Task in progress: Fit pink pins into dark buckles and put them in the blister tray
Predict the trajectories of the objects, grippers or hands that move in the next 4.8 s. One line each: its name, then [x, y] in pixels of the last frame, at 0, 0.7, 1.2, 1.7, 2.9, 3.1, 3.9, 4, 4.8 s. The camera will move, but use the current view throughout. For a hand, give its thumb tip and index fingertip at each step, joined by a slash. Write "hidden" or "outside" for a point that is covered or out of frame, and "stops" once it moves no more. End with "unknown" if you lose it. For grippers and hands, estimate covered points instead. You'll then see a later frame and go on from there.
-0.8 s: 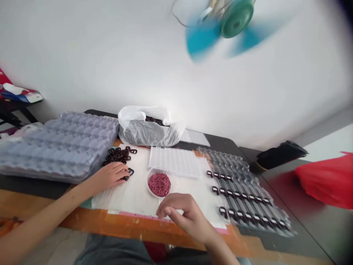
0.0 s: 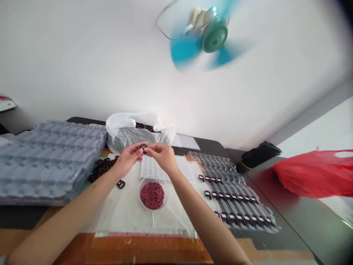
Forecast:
dark buckle: [144, 148] [137, 156] [137, 156] [137, 157] [133, 155] [132, 155] [137, 158] stops
left hand: [142, 149]/[145, 143] [134, 155]/[141, 152] [134, 155]/[141, 152] [133, 155]/[139, 159] [128, 152]/[136, 150] [128, 151]/[136, 150] [132, 158]/[141, 157] stops
right hand: [146, 146]/[145, 149] [155, 154]/[154, 154] [154, 153]/[152, 153] [140, 156]/[136, 157] [162, 181]/[159, 189] [157, 192]/[153, 196] [141, 157]/[140, 157] stops

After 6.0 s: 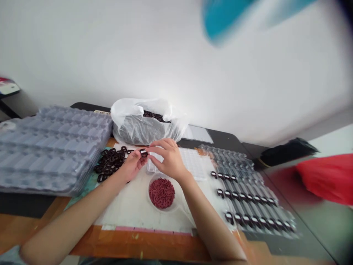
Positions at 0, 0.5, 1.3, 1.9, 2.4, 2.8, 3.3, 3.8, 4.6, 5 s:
dark buckle: [144, 152] [170, 155] [246, 179] [242, 179] [239, 179] stops
dark buckle: hidden hidden hidden [126, 145] [130, 147] [138, 151] [140, 151] [145, 154] [146, 155] [143, 152]
left hand: [139, 153]/[145, 150] [134, 149]/[145, 147] [124, 135]/[139, 143] [132, 145]/[130, 144] [137, 149]/[135, 149] [139, 144]/[147, 148] [141, 146]/[147, 146] [144, 150]/[146, 150] [145, 152]/[146, 151] [143, 149]/[144, 146]
right hand: [147, 155]/[144, 151] [176, 163]/[170, 162] [247, 182]/[243, 181] [239, 171]/[233, 167] [162, 149]/[159, 149] [154, 145]/[151, 146] [151, 143]/[149, 142] [148, 152]/[144, 152] [148, 151]/[144, 152] [154, 157]/[143, 152]

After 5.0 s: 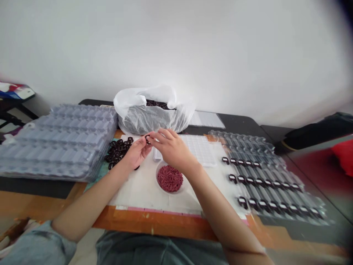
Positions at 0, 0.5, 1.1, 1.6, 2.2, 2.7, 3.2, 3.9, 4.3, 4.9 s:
dark buckle: [148, 140] [149, 139] [150, 140] [151, 141] [153, 144] [150, 142] [150, 142] [148, 141] [145, 141] [168, 150]
left hand: [148, 137]/[149, 134] [145, 134]/[150, 129] [146, 135]/[150, 130] [148, 136]/[152, 133] [149, 143]/[154, 137] [149, 142]/[153, 137] [148, 142]/[152, 137] [146, 142]/[152, 137] [146, 140]/[150, 136] [157, 150]/[155, 141]
right hand: [159, 144]/[147, 139] [173, 170]/[170, 174] [171, 171]/[169, 174] [175, 169]/[166, 174] [160, 139]/[156, 142] [156, 140]/[153, 140] [156, 140]/[154, 140] [158, 141]/[151, 141] [157, 143]/[150, 141] [165, 151]/[157, 158]

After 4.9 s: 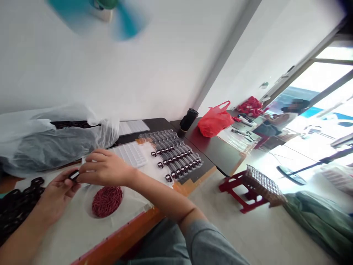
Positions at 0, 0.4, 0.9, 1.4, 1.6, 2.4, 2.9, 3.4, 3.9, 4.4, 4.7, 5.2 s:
dark buckle: [74, 175] [164, 147] [179, 146] [178, 147] [177, 147] [172, 149] stops
dark buckle: hidden hidden hidden hidden hidden [36, 179] [72, 179] [53, 182] [58, 184] stops
white cover sheet: [119, 158] [119, 158] [119, 158] [119, 158] [119, 158] [119, 158] [119, 158] [119, 158] [112, 162] [109, 152] [107, 145] [105, 144]
left hand: [75, 179]/[74, 169] [62, 166]/[64, 164] [44, 166]/[48, 169] outside/[22, 179] outside/[10, 180] [40, 177]/[41, 176] [72, 175]/[76, 170] [55, 180]/[54, 177] [60, 180]/[62, 178] [60, 179]/[65, 175] [59, 178]/[68, 168] [57, 178]/[66, 169]
right hand: [79, 176]/[76, 188] [166, 149]/[164, 150] [179, 148]/[178, 147] [180, 150]/[178, 150] [179, 148]/[177, 151] [114, 182]/[111, 182] [115, 190]/[117, 192] [125, 170]/[123, 168] [124, 167]/[125, 168] [123, 149]/[118, 150] [119, 139]/[116, 140] [120, 138]/[119, 138]

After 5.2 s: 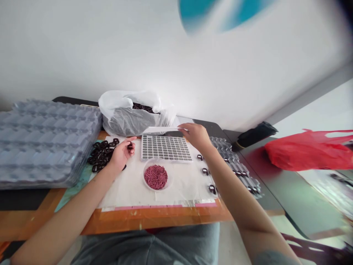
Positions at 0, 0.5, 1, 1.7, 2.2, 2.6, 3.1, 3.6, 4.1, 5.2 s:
dark buckle: [130, 146] [128, 145] [125, 145] [127, 144] [134, 150] [141, 147] [142, 148] [148, 152] [150, 151] [149, 155]
white cover sheet: [165, 130] [157, 137] [176, 114] [183, 120] [186, 123] stops
left hand: [131, 143]/[135, 138] [138, 144]/[136, 142] [136, 143]/[134, 143] [136, 141]/[134, 142] [144, 147]/[143, 148] [140, 146]/[145, 139] [142, 150]/[145, 145] [146, 150]/[146, 149] [149, 157]/[138, 135] [147, 155]/[152, 149]
right hand: [180, 129]/[177, 129] [176, 136]/[174, 137] [195, 118]/[194, 117] [191, 126]/[189, 120] [149, 145]/[146, 141] [152, 144]/[149, 143] [155, 150]/[153, 149] [152, 153]/[150, 152] [153, 150]/[152, 150] [156, 155]/[151, 155]

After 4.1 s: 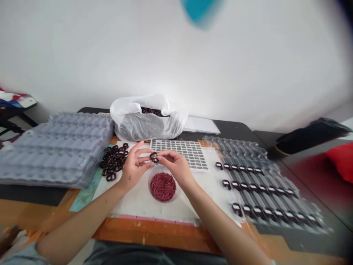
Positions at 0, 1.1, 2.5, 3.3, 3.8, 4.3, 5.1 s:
left hand: [153, 164]/[143, 141] [150, 163]/[158, 155] [147, 154]/[156, 153] [150, 159]/[157, 153] [151, 160]/[158, 154] [152, 161]/[159, 154] [147, 155]/[153, 150]
right hand: [157, 157]/[157, 156] [160, 163]/[154, 163] [160, 154]/[162, 154] [156, 159]/[156, 158] [159, 158]/[155, 158] [158, 159]/[152, 161] [160, 162]/[149, 156]

